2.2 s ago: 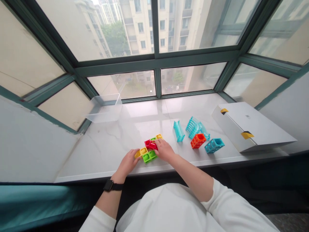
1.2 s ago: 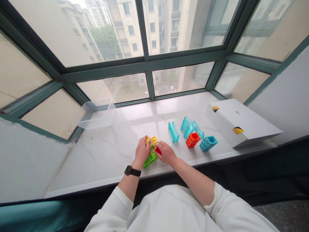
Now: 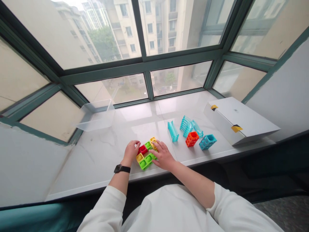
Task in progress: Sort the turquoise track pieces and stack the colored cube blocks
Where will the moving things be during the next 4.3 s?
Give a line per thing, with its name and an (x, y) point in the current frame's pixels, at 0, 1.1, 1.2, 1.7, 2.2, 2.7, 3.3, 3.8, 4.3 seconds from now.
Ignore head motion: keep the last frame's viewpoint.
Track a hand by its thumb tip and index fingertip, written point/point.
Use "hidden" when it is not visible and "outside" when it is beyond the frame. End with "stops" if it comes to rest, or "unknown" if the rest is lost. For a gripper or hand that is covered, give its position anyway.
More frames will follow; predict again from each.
yellow cube block: (140, 157) hidden hidden (139, 152) stops
red cube block: (143, 150) (142, 142) stops
green cube block: (143, 164) (140, 157) stops
blue cube block: (211, 139) (211, 139) (211, 139) (210, 141) (164, 146) (164, 148) (165, 151) (165, 156) (164, 156)
blue cube block: (207, 142) (207, 142) (207, 142) (206, 145) (158, 150) (157, 148) (139, 148) (144, 136) (143, 139)
blue cube block: (202, 145) (202, 145) (202, 145) (203, 147) (151, 154) (147, 152) (147, 148) stops
left hand: (139, 143)/(140, 143) (143, 162)/(148, 162) (144, 162)/(148, 162) (147, 158)/(147, 156) (156, 157)/(153, 144) (153, 153)/(150, 143) (142, 150)/(140, 144) (143, 139)/(143, 133) (143, 142)/(142, 137)
right hand: (153, 161)/(149, 151) (158, 159)/(150, 153) (162, 155)/(154, 148) (209, 143)/(207, 135) (162, 149)/(160, 143) (163, 151)/(162, 146) (165, 156)/(163, 145) (167, 161)/(161, 154) (164, 160)/(162, 153)

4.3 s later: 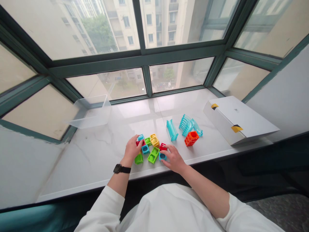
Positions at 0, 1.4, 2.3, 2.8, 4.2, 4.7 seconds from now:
green cube block: (139, 159) hidden (134, 155) (125, 157) stops
green cube block: (152, 159) (148, 157) (145, 158) hidden hidden hidden
orange cube block: (194, 135) (194, 135) (192, 138) (162, 146) (159, 130) (149, 131)
orange cube block: (191, 139) (191, 139) (189, 142) (154, 150) (144, 141) (144, 141)
orange cube block: (187, 142) (187, 142) (186, 145) (147, 154) (153, 159) (153, 160)
left hand: (141, 141)/(140, 136) (149, 159)/(148, 154) (139, 158)/(134, 149) (152, 156)/(149, 145) (154, 160)/(157, 153) (153, 163)/(155, 154)
right hand: (163, 159)/(160, 153) (159, 158)/(154, 152) (190, 143)/(189, 134) (159, 152)/(160, 142) (156, 133)/(158, 127) (148, 133)/(148, 128)

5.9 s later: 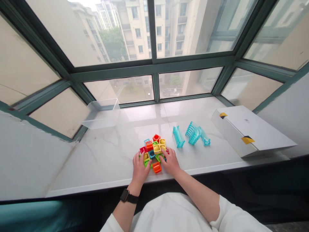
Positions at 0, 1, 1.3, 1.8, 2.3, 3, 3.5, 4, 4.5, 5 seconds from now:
yellow cube block: (162, 148) (156, 146) (149, 144) (147, 144) (147, 144) (144, 145) stops
yellow cube block: (146, 156) (150, 154) (142, 155) (141, 154) (139, 152) (135, 154) stops
yellow cube block: (162, 142) (158, 139) (149, 138) (146, 139) stops
red cube block: (167, 151) hidden hidden (154, 149) (152, 149) (150, 150) stops
red cube block: (143, 150) hidden hidden hidden (128, 153) stops
green cube block: hidden (150, 142) (142, 143) (140, 142) stops
green cube block: (148, 163) (145, 164) (140, 166) (138, 165) (138, 165) (133, 167) stops
green cube block: (159, 157) (155, 158) (149, 155) (144, 155) stops
blue cube block: hidden (162, 161) (154, 157) stops
orange cube block: (157, 168) (154, 168) (149, 165) (143, 165) stops
straight turquoise track pieces: (178, 137) (178, 137) (178, 137) (177, 134) (171, 137) (166, 151) (174, 147) stops
curved turquoise track pieces: (193, 133) (193, 133) (193, 133) (193, 133) (193, 133) (193, 133) (193, 133) (193, 133) (191, 134) (181, 133)
left hand: (149, 159)/(144, 152) (152, 145)/(152, 140) (142, 146)/(143, 141) (142, 143)/(140, 140) (162, 156)/(163, 149) (163, 159)/(163, 150) (165, 157)/(166, 149) (174, 150)/(174, 145) (189, 130)/(189, 132) (182, 134)/(173, 132)
right hand: (161, 156)/(160, 149) (156, 166)/(156, 151) (149, 162)/(149, 150) (171, 138)/(171, 130) (174, 145)/(174, 131) (170, 153)/(170, 145) (201, 125)/(204, 122) (194, 128)/(194, 129) (191, 131)/(189, 132) (182, 135)/(180, 132)

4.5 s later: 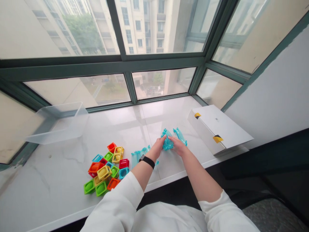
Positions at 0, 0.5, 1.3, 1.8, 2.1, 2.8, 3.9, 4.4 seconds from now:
curved turquoise track pieces: (167, 140) (153, 144) (132, 162) (133, 162) (131, 163) (127, 165) (107, 180) (107, 180)
turquoise track piece: (180, 136) (180, 136) (180, 136) (180, 136) (180, 136) (178, 136) (141, 148) (161, 145)
left hand: (166, 135)/(167, 136) (158, 141)/(150, 138) (134, 159)/(128, 151) (135, 161)/(133, 152) (143, 166)/(137, 157) (141, 169)/(142, 162) (142, 155)/(142, 156) (139, 155)/(136, 148)
right hand: (168, 136)/(167, 136) (158, 142)/(157, 138) (142, 147)/(140, 147) (147, 145)/(145, 143) (149, 147)/(148, 142) (179, 141)/(180, 134) (141, 161)/(144, 156) (164, 151)/(166, 145)

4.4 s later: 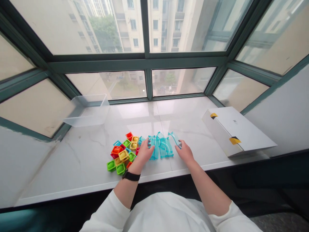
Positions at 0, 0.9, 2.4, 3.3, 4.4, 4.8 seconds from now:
straight turquoise track pieces: (165, 148) (165, 147) (160, 148) (158, 149) stops
curved turquoise track pieces: (153, 148) (156, 146) (150, 138) (150, 145) (148, 143) (148, 143)
turquoise track piece: (175, 140) (170, 140) (166, 140) stops
left hand: (154, 145)/(151, 139) (160, 141)/(156, 136) (153, 125)/(153, 128) (146, 143)/(147, 139) (154, 173)/(155, 164) (146, 179)/(153, 173)
right hand: (177, 146)/(179, 141) (166, 150)/(169, 147) (160, 153)/(164, 146) (151, 174)/(147, 169) (154, 134)/(154, 129) (153, 135)/(152, 134)

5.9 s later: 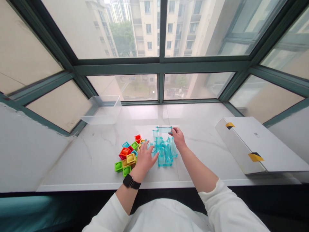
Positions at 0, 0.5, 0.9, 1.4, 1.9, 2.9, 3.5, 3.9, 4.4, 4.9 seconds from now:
yellow cube block: (131, 159) (131, 159) (131, 159) (131, 159) (131, 159) (131, 159) (131, 159) (129, 157) (124, 157) (122, 156)
red cube block: (122, 156) (122, 156) (122, 156) (122, 156) (122, 156) (122, 156) (122, 156) (122, 156) (118, 152) (116, 152)
green cube block: (119, 166) (119, 166) (119, 166) (119, 166) (119, 166) (119, 166) (119, 166) (117, 164) (113, 161) (110, 161)
green cube block: (127, 171) (127, 171) (127, 171) (127, 171) (127, 171) (127, 171) (127, 171) (124, 170) (119, 168) (116, 167)
orange cube block: (125, 152) (125, 152) (125, 152) (125, 152) (125, 152) (125, 152) (125, 152) (125, 152) (121, 148) (118, 149)
orange cube block: (137, 171) (137, 171) (137, 171) (137, 171) (137, 171) (137, 171) hidden hidden hidden (123, 169)
straight turquoise track pieces: (165, 155) (165, 155) (165, 155) (165, 155) (165, 148) (162, 154) (163, 154) (162, 154) (157, 155) (155, 154)
curved turquoise track pieces: (158, 147) (158, 148) (158, 150) (160, 151) (154, 148) (153, 151) (154, 151) (153, 151) (149, 152) (147, 152)
straight turquoise track piece: (164, 130) (174, 133) (184, 140) (190, 145) (189, 152) (166, 153) hidden hidden hidden hidden
left hand: (157, 153)/(155, 148) (156, 154)/(157, 149) (154, 153)/(155, 152) (154, 153)/(156, 144) (174, 162)/(173, 150) (154, 174)/(159, 167) (152, 167)/(155, 158) (150, 165)/(153, 155) (144, 165)/(147, 155) (144, 165)/(145, 155)
right hand: (172, 128)/(171, 129) (183, 134)/(183, 134) (194, 141)/(193, 140) (199, 149)/(200, 150) (196, 157)/(196, 155) (167, 159)/(167, 152) (166, 148)/(170, 139) (164, 149)/(166, 145) (158, 152)/(161, 146) (156, 151)/(159, 144)

